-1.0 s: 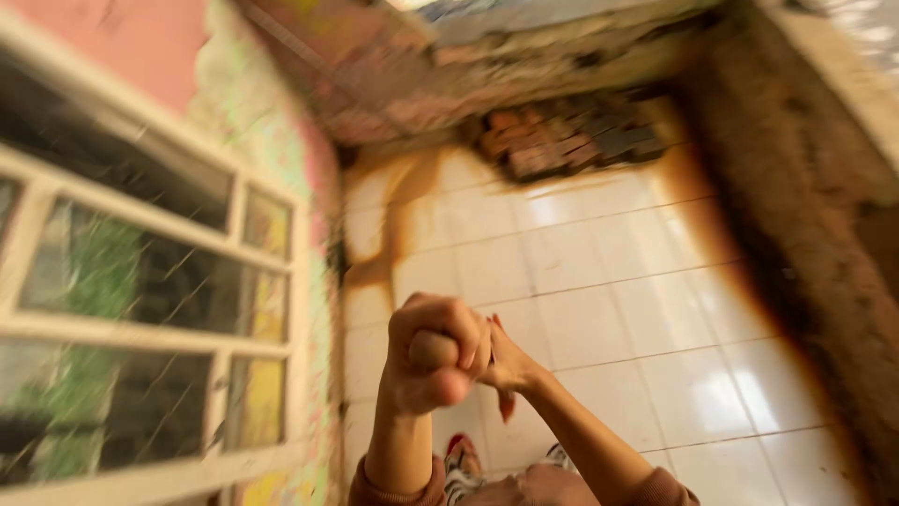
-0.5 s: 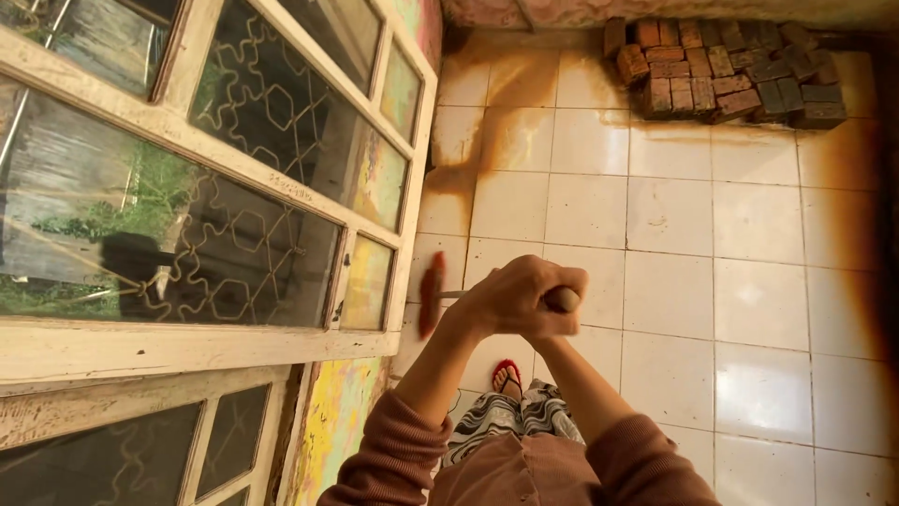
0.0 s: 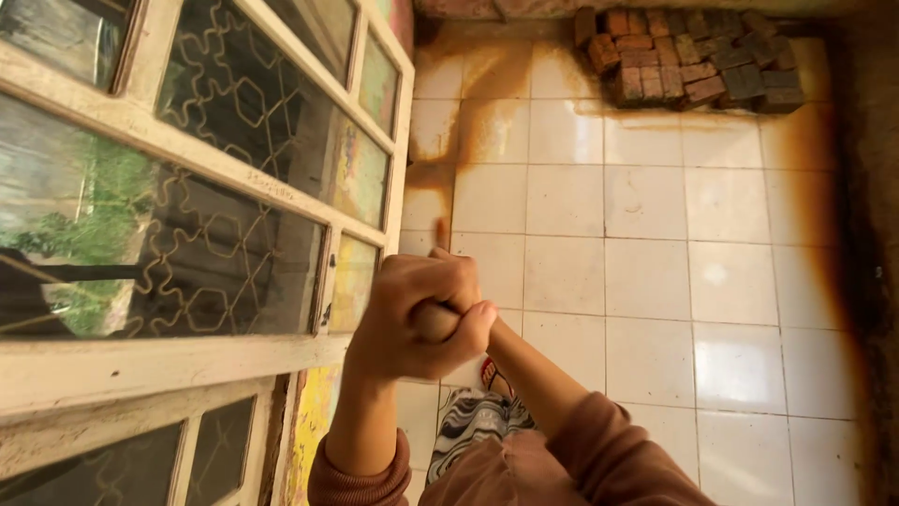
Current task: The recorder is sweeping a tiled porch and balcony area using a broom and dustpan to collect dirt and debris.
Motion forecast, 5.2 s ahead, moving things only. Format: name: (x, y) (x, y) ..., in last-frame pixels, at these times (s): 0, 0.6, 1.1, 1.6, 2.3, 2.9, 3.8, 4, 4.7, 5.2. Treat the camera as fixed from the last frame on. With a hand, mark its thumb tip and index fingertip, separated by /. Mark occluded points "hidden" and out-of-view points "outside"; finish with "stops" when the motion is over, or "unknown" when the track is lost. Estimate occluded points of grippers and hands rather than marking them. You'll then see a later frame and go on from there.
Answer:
red-bristled broom with metal handle: (437, 318) (600, 280) (494, 66) (568, 86) outside outside outside outside outside outside
left hand: (486, 300)/(450, 315) (524, 241)/(505, 243) (513, 31)/(495, 30) (487, 11)/(473, 19) outside outside outside outside outside outside
right hand: (423, 277)/(420, 267) (532, 279)/(544, 274) (466, 70)/(450, 79) (514, 114)/(527, 114) outside outside outside outside outside outside

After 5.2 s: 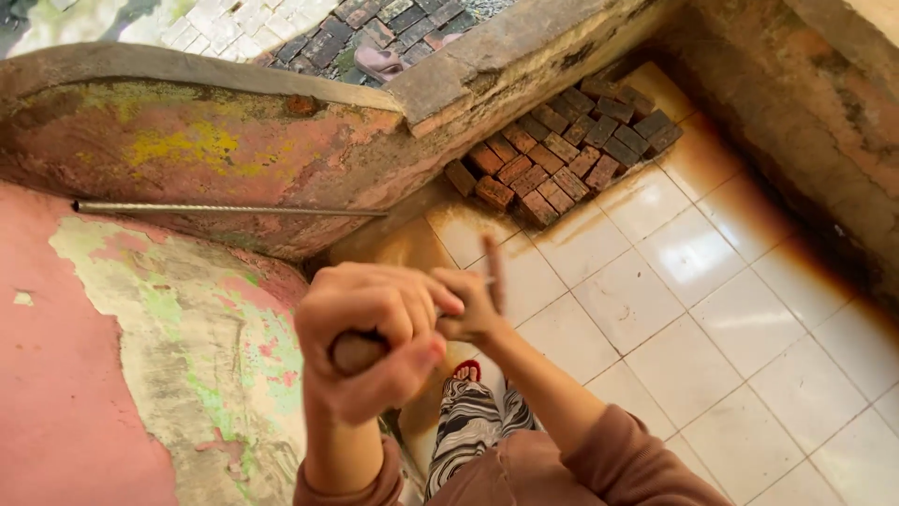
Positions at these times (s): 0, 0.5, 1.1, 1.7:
red-bristled broom with metal handle: (485, 280) (561, 327) (750, 226) outside
left hand: (432, 324)/(401, 345) (494, 352)/(476, 351) (831, 323)/(816, 303) outside/(898, 227)
right hand: (433, 308)/(438, 297) (491, 331)/(508, 324) (669, 247)/(691, 222) (792, 258)/(807, 276)

